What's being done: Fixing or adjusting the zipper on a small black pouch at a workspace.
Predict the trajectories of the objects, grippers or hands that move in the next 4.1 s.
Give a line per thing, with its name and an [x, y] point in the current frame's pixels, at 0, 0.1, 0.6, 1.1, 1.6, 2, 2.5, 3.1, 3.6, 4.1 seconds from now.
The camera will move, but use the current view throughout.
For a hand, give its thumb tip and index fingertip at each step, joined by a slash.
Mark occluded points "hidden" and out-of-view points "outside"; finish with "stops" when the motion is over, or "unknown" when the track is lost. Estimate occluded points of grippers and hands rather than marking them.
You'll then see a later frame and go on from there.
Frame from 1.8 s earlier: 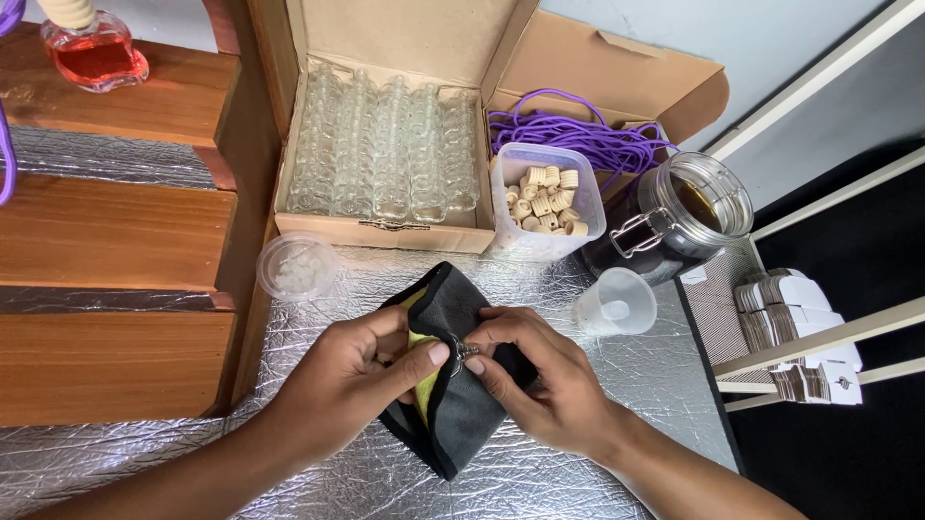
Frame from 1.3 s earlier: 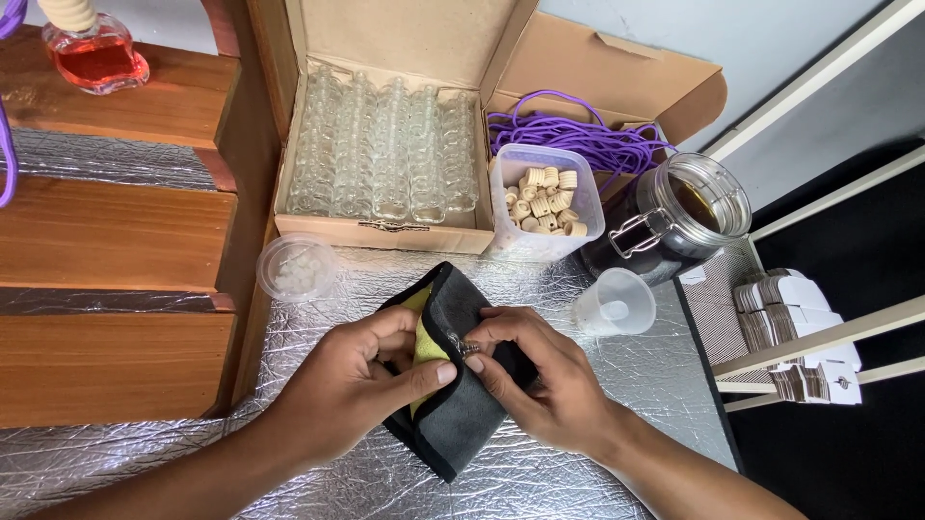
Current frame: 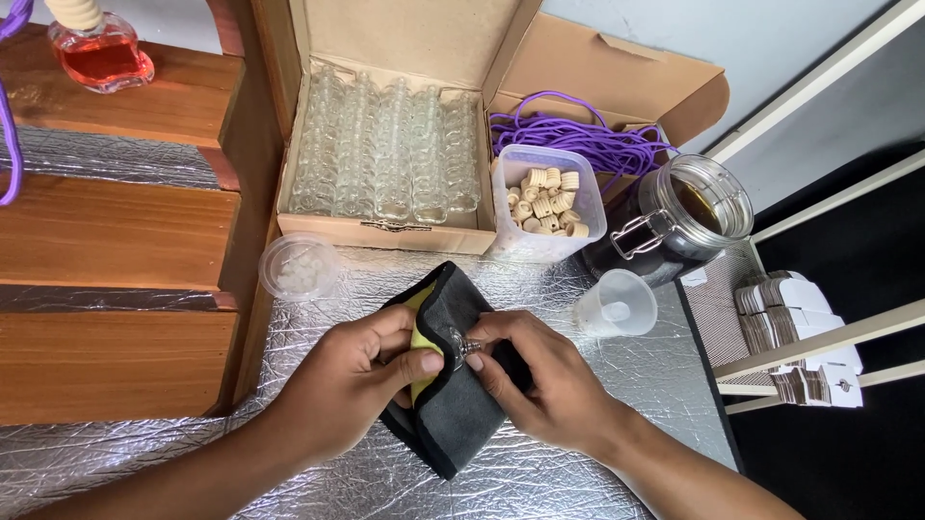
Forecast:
small clear glass bottle: [457, 345] [457, 346] [457, 348] [462, 344] [460, 354] [465, 364] [460, 366] [465, 361] [460, 350] [464, 360]
left hand: [441, 359]/[455, 333] [436, 354]/[451, 336] [436, 354]/[455, 332] [451, 378]/[462, 345] [456, 385]/[451, 366] [450, 365]/[465, 338] [439, 352]/[453, 316] [454, 373]/[464, 342] [455, 382]/[443, 365] [452, 369]/[457, 349]
right hand: [475, 364]/[471, 339] [475, 364]/[473, 338] [477, 363]/[473, 340] [480, 358]/[477, 339] [472, 378]/[471, 359] [465, 385]/[471, 366] [462, 385]/[469, 368] [465, 381]/[468, 361] [474, 372]/[473, 355] [465, 380]/[473, 360]

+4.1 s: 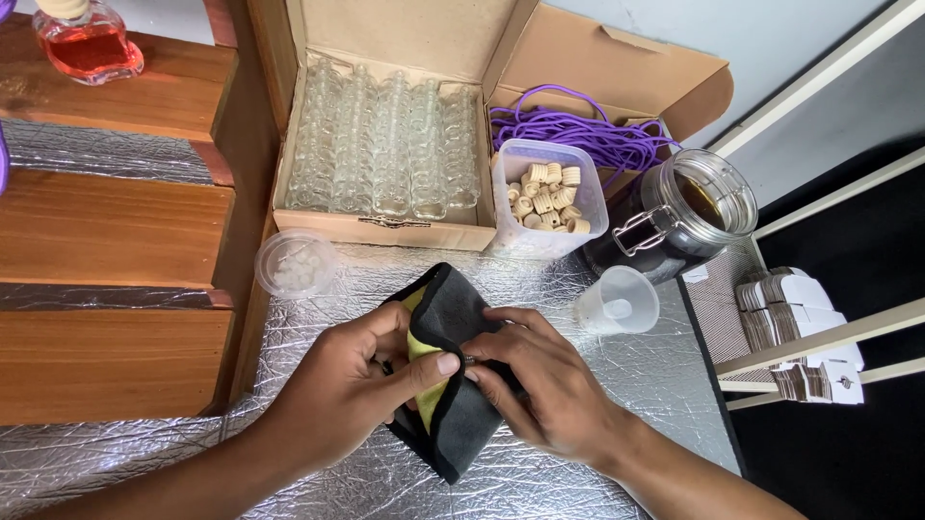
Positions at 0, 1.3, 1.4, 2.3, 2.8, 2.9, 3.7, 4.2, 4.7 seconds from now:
left hand: [451, 367]/[456, 346] [449, 364]/[448, 366] [442, 355]/[456, 352] [438, 355]/[461, 340] [430, 349]/[449, 307] [435, 358]/[458, 322] [442, 364]/[461, 338] [456, 385]/[453, 367] [454, 379]/[455, 369]
right hand: [465, 378]/[473, 358] [470, 375]/[472, 353] [470, 374]/[471, 353] [477, 368]/[476, 348] [479, 366]/[478, 343] [483, 361]/[480, 342] [485, 356]/[483, 336] [478, 370]/[481, 351] [466, 381]/[473, 368]

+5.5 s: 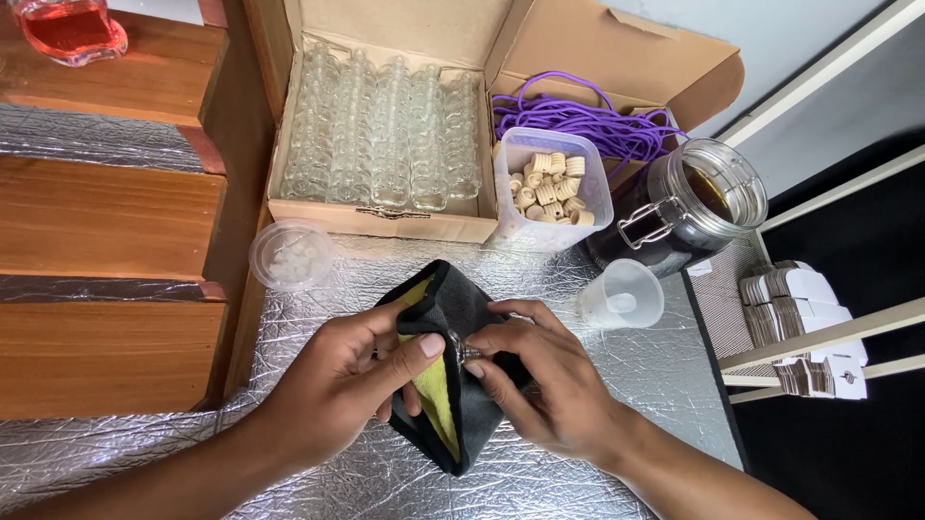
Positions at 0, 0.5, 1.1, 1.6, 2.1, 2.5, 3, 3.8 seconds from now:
left hand: [435, 351]/[452, 306] [424, 347]/[450, 300] [441, 363]/[465, 332] [439, 357]/[455, 350] [434, 353]/[457, 317] [453, 382]/[456, 364] [452, 372]/[468, 355] [458, 384]/[470, 355]
right hand: [473, 370]/[476, 352] [480, 367]/[480, 344] [484, 354]/[485, 330] [479, 365]/[483, 341] [483, 359]/[481, 336] [480, 363]/[477, 334] [472, 376]/[469, 349] [470, 379]/[469, 354]

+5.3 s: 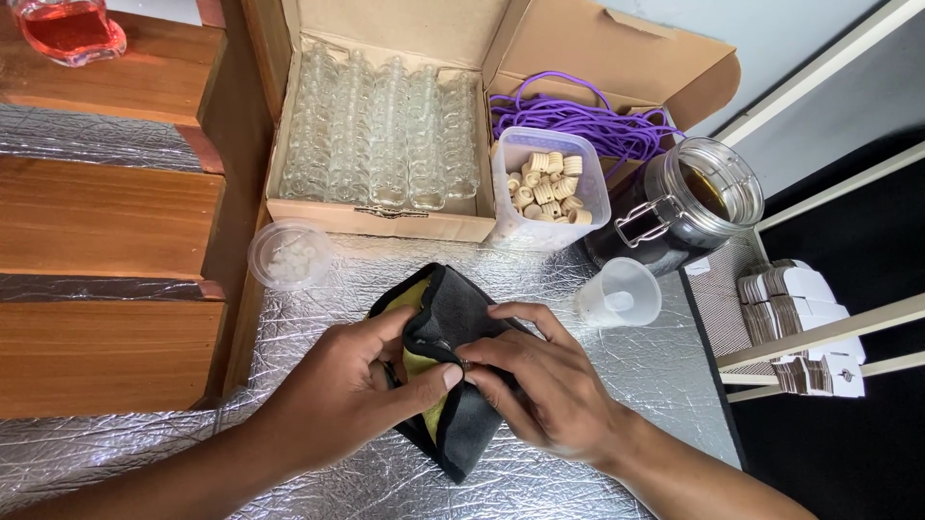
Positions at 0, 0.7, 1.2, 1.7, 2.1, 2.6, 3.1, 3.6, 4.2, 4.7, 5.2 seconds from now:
left hand: [453, 383]/[466, 354] [423, 386]/[446, 385] [448, 381]/[464, 319] [445, 373]/[457, 365] [449, 386]/[453, 371] [450, 388]/[456, 372] [445, 371]/[467, 352] [448, 373]/[466, 358] [449, 382]/[469, 352] [437, 362]/[457, 353] [439, 362]/[460, 353]

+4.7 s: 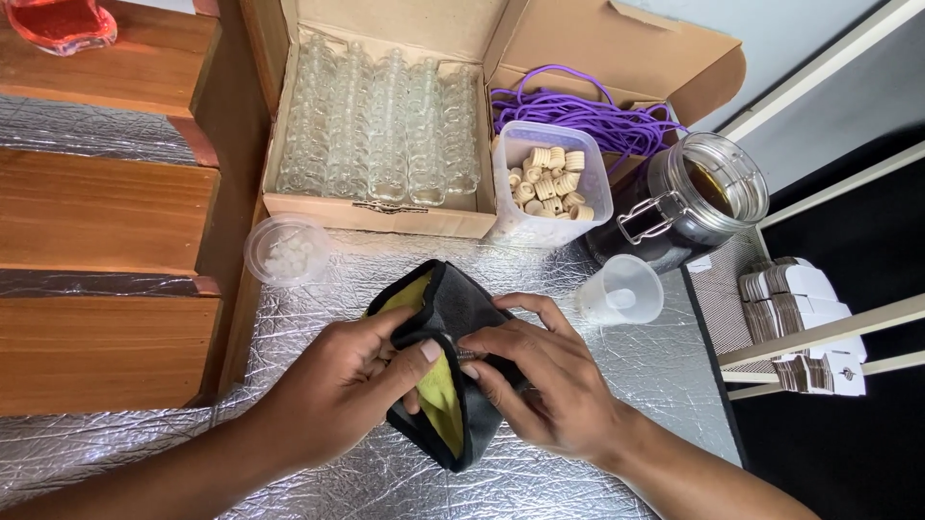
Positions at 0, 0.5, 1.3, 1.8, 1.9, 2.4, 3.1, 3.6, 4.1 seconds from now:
left hand: [436, 359]/[457, 350] [438, 359]/[459, 351] [439, 362]/[458, 351] [437, 363]/[456, 344] [439, 366]/[462, 345] [440, 369]/[463, 350] [439, 378]/[469, 341] [440, 373]/[464, 338] [443, 374]/[471, 335]

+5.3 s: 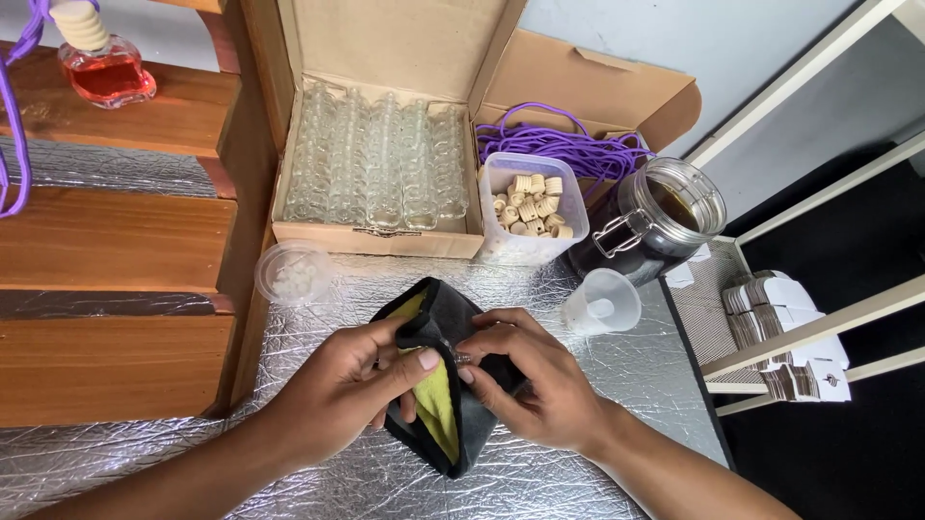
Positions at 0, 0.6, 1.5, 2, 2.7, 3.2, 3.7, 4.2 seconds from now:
left hand: [432, 367]/[454, 332] [441, 391]/[456, 354] [442, 391]/[456, 354] [442, 388]/[455, 362] [421, 349]/[447, 334] [430, 366]/[447, 316] [445, 392]/[452, 363] [438, 376]/[455, 362]

